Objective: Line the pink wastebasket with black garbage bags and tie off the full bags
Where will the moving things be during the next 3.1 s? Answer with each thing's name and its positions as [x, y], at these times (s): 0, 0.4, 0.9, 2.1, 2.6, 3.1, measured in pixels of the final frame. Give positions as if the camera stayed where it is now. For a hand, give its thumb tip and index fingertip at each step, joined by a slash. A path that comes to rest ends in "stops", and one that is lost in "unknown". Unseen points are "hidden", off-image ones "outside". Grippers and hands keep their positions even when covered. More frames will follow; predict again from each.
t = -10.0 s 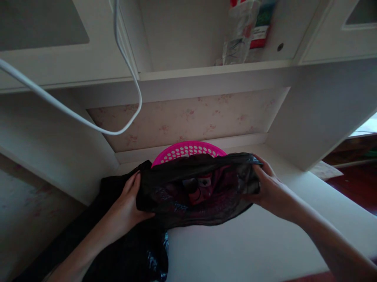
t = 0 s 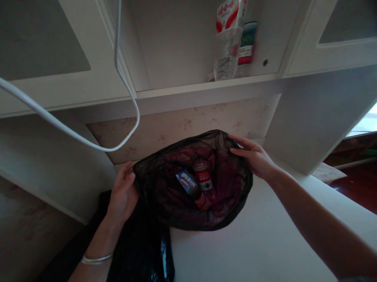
black garbage bag with bottles inside: [195, 181] [195, 186] [189, 188] [192, 177] [195, 183] [186, 182]
left hand: [138, 172]/[133, 163] [143, 189]/[142, 185] [138, 214]/[114, 175] [108, 172]/[107, 167] [160, 185]/[156, 172] [171, 159]/[170, 156]
right hand: [228, 150]/[225, 137] [249, 162]/[244, 165] [254, 187]/[242, 179] [268, 144]/[260, 138] [222, 191]/[211, 170] [178, 191]/[172, 178]

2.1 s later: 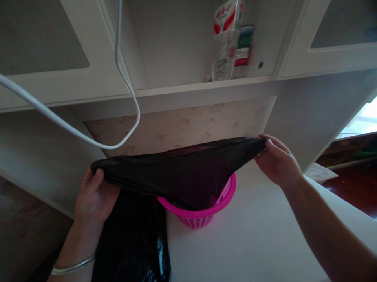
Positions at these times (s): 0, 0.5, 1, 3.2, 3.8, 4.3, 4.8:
black garbage bag with bottles inside: [188, 174] [191, 180] [183, 179] [243, 183] [194, 228] [197, 217] [198, 225]
left hand: [106, 169]/[105, 164] [158, 182]/[154, 170] [169, 157]/[168, 154] [160, 166]/[160, 167] [173, 174]/[171, 171] [125, 176]/[120, 175] [105, 192]/[115, 174]
right hand: [262, 143]/[255, 138] [217, 188]/[208, 168] [175, 188]/[169, 176] [214, 150]/[218, 124] [187, 197]/[187, 195] [248, 168]/[249, 169] [259, 178]/[256, 166]

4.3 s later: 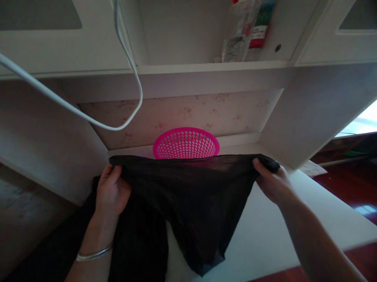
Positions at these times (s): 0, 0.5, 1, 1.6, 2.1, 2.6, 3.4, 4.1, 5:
black garbage bag with bottles inside: [197, 204] [199, 211] [202, 206] [205, 210] [203, 229] [208, 234] [208, 237] [209, 231] [205, 236]
left hand: [125, 162]/[119, 161] [104, 176]/[113, 159] [107, 166]/[98, 162] [157, 176]/[157, 167] [179, 186]/[182, 201] [197, 188]/[196, 191] [206, 211]/[205, 202] [202, 211]/[201, 206] [201, 208]/[205, 196]
right hand: [251, 159]/[251, 161] [261, 169]/[258, 158] [283, 160]/[289, 152] [240, 177]/[227, 170] [207, 196]/[212, 211] [223, 211]/[213, 217] [205, 200]/[197, 201] [217, 172]/[218, 183] [206, 206]/[199, 189]

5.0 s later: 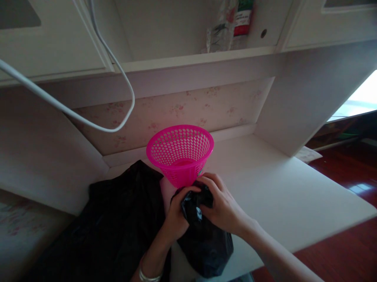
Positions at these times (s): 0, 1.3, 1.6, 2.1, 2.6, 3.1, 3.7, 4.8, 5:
black garbage bag with bottles inside: [204, 235] [207, 234] [210, 236] [211, 230] [206, 227] [206, 234] [240, 221] [240, 169] [240, 170]
left hand: [199, 207]/[201, 194] [191, 228]/[209, 216] [194, 231]/[212, 223] [184, 243]/[208, 231] [185, 244]/[195, 246] [195, 192]/[200, 193] [213, 222]/[217, 205] unknown
right hand: [204, 204]/[195, 188] [217, 217]/[212, 203] [210, 201]/[203, 202] [212, 172]/[208, 178] [206, 168]/[206, 176] [200, 209]/[199, 192] [247, 196]/[233, 187] [249, 159]/[248, 151] [237, 177]/[234, 176]

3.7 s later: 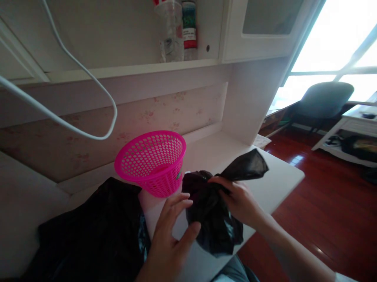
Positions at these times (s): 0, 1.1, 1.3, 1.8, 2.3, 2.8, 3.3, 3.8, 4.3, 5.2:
black garbage bag with bottles inside: [214, 213] [212, 164] [208, 168] stops
empty black garbage bag: [91, 237] [91, 237] [91, 237] outside outside [122, 274] [120, 281] [115, 279] [121, 255] hidden
right hand: [218, 188]/[206, 183] [218, 154]/[216, 147] [209, 173]/[207, 172] [157, 222]/[157, 216] [155, 235]/[152, 236] [175, 225]/[171, 222] [173, 196]/[176, 189] [196, 185]/[196, 189] [199, 195]/[193, 181] [168, 187]/[164, 170]

